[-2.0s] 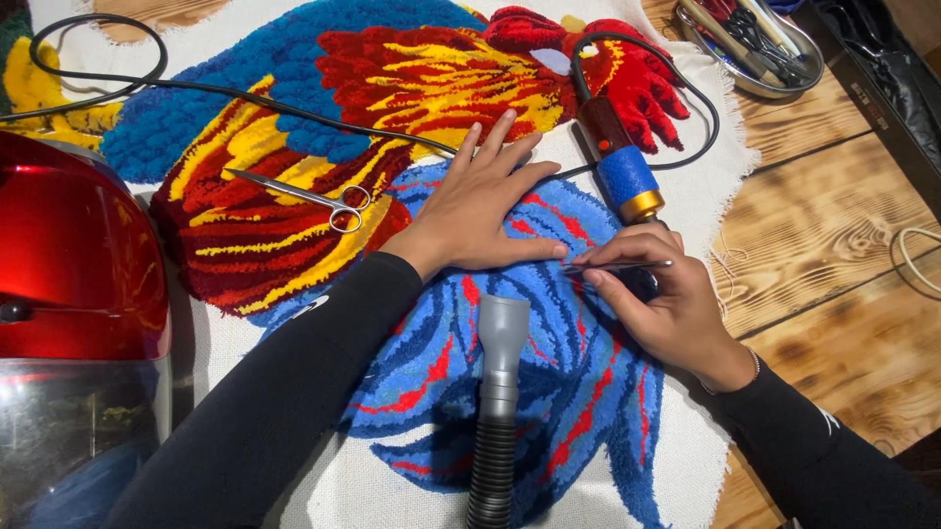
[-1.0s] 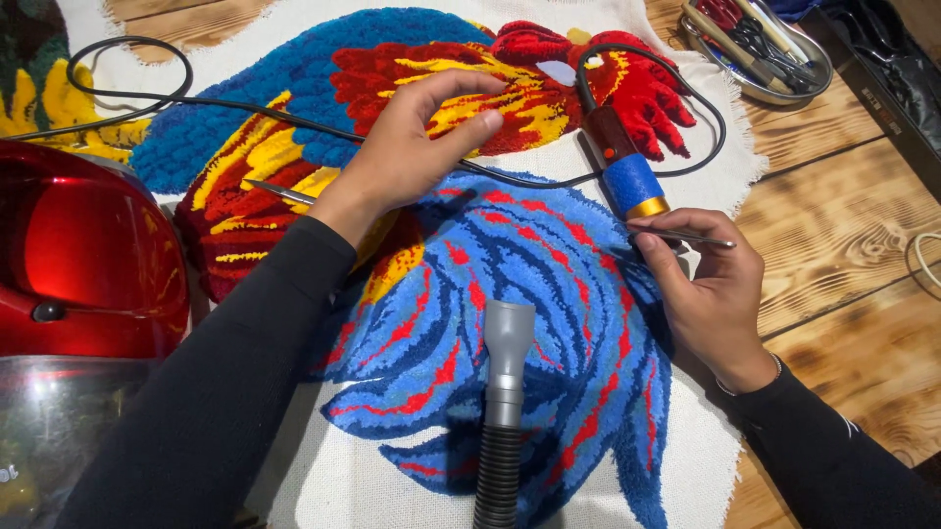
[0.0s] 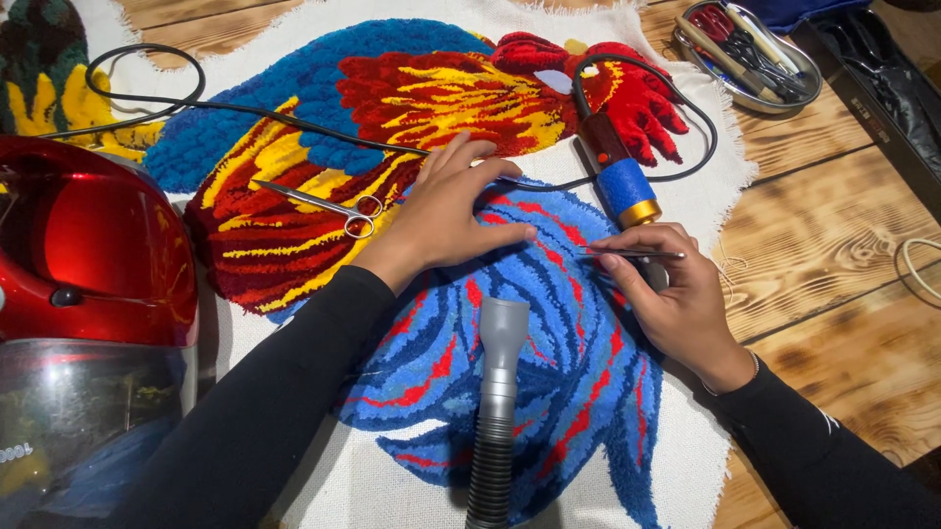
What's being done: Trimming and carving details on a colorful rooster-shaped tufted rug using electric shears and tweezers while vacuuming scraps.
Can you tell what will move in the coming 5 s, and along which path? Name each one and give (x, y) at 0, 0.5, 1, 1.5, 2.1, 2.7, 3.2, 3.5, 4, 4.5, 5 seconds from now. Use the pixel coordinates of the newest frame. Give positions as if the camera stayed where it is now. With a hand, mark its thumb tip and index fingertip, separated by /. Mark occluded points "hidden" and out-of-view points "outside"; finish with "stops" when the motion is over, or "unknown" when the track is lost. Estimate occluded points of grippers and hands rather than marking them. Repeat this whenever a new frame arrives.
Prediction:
metal tweezers: (635, 253) (656, 236) (661, 231) (661, 234) (654, 234) (645, 236) (634, 246) (574, 237) (548, 237) stops
left hand: (527, 242)/(517, 180) (518, 216)/(492, 153) (500, 193)/(472, 145) (486, 178)/(468, 143) (434, 129)/(440, 117) (470, 171)/(458, 152) (501, 220)/(468, 158) (507, 236)/(469, 160) (504, 234)/(467, 161) (509, 247)/(472, 167) (509, 243)/(469, 158)
right hand: (608, 263)/(608, 246) (628, 245)/(633, 227) (630, 238)/(636, 221) (631, 239)/(635, 222) (626, 241)/(629, 222) (620, 244)/(624, 226) (610, 254)/(609, 236) (552, 252)/(547, 236) (526, 255)/(524, 239) (526, 256)/(524, 245) (528, 255)/(529, 239)

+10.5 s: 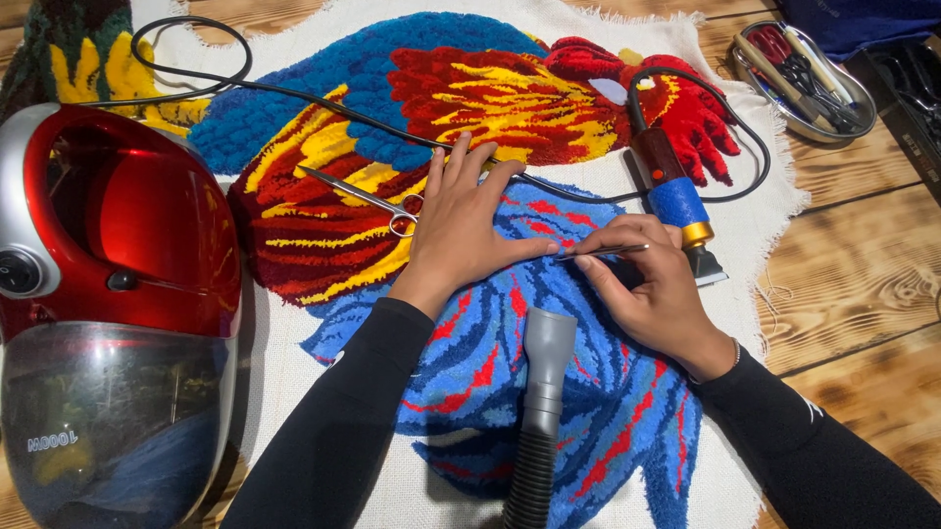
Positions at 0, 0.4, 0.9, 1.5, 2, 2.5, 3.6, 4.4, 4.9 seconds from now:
metal tweezers: (604, 251) (595, 257) (616, 249) (621, 240) (621, 233) (620, 234) (597, 256) stops
right hand: (580, 267)/(581, 252) (571, 276)/(570, 259) (590, 265)/(589, 252) (595, 253)/(600, 238) (595, 241)/(601, 234) (598, 243)/(605, 225) (573, 274)/(574, 259) stops

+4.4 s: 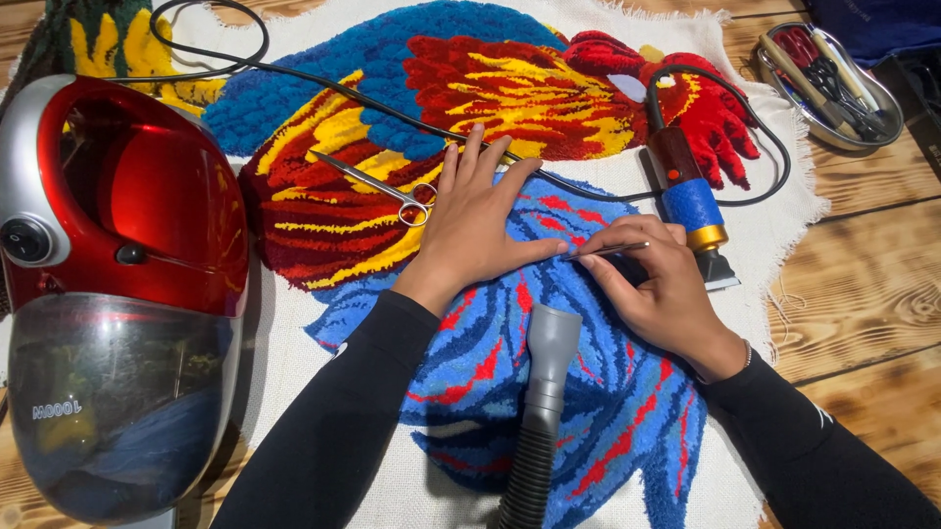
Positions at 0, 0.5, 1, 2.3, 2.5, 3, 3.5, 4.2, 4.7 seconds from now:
metal tweezers: (609, 251) (611, 250) (612, 249) (612, 249) (629, 241) (617, 252) (620, 244) (609, 255) (599, 252)

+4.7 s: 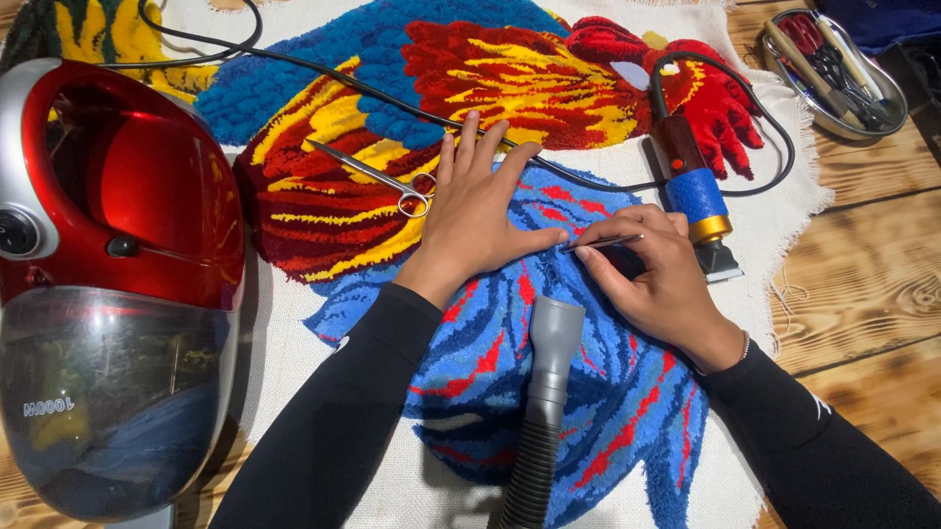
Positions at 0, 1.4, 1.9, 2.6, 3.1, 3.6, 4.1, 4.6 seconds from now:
metal tweezers: (603, 242) (609, 243) (656, 216) (654, 216) (653, 215) (655, 218) (654, 218) (666, 210)
gray vacuum hose with nozzle: (545, 398) (545, 398) (545, 398) (545, 398) (545, 398) (519, 334) (507, 328) (504, 325)
left hand: (563, 242)/(534, 142) (562, 242)/(533, 143) (573, 280)/(574, 186) (560, 272)/(563, 262) (577, 291)/(572, 279) (560, 277)/(534, 219) (561, 277)/(526, 223) (561, 282)/(530, 226)
right hand: (581, 261)/(583, 244) (585, 259)/(588, 243) (628, 224)/(633, 210) (626, 224)/(631, 211) (622, 226)/(629, 211) (622, 227)/(629, 212) (622, 228)/(629, 213) (640, 215)/(641, 200)

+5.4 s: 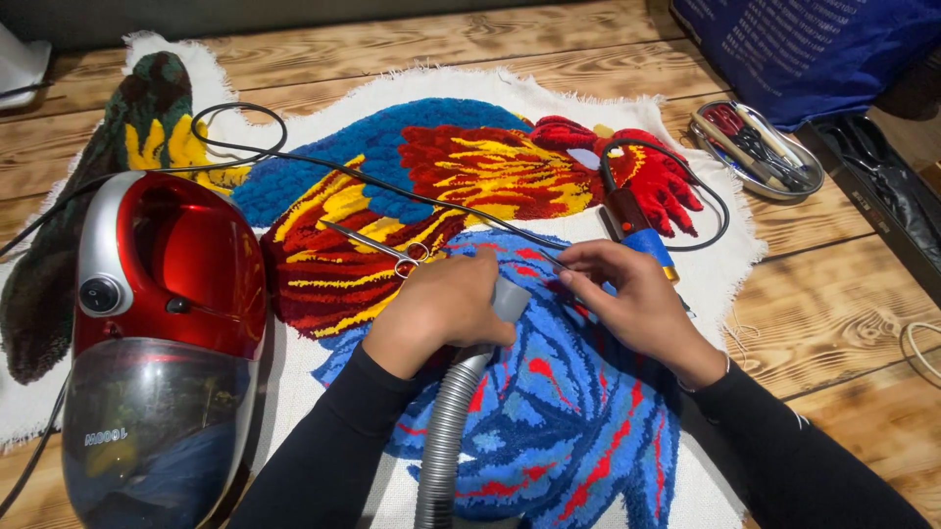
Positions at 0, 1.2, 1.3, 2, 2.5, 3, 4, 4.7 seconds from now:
metal tweezers: (550, 257) (435, 233) stops
gray vacuum hose with nozzle: (465, 373) (469, 420) (469, 424) (481, 482) (489, 489) (481, 480) (474, 457) (473, 451)
corded electric shears with blue tape: (643, 241) (682, 236) (690, 240) (716, 276) (732, 289) (743, 301) (726, 312) (721, 316)
left hand: (513, 337)/(486, 277) (529, 365)/(503, 318) (531, 358)/(512, 315) (577, 404)/(567, 349) (582, 421)/(587, 357) (586, 431)/(588, 376) (579, 422)/(586, 388) (574, 420)/(585, 392)
right hand: (564, 279)/(558, 259) (659, 245)/(665, 241) (666, 243)/(665, 241) (750, 230)/(703, 255) (753, 245)/(715, 269) (712, 311)/(709, 310) (697, 319)/(692, 323) (691, 321)/(683, 325)

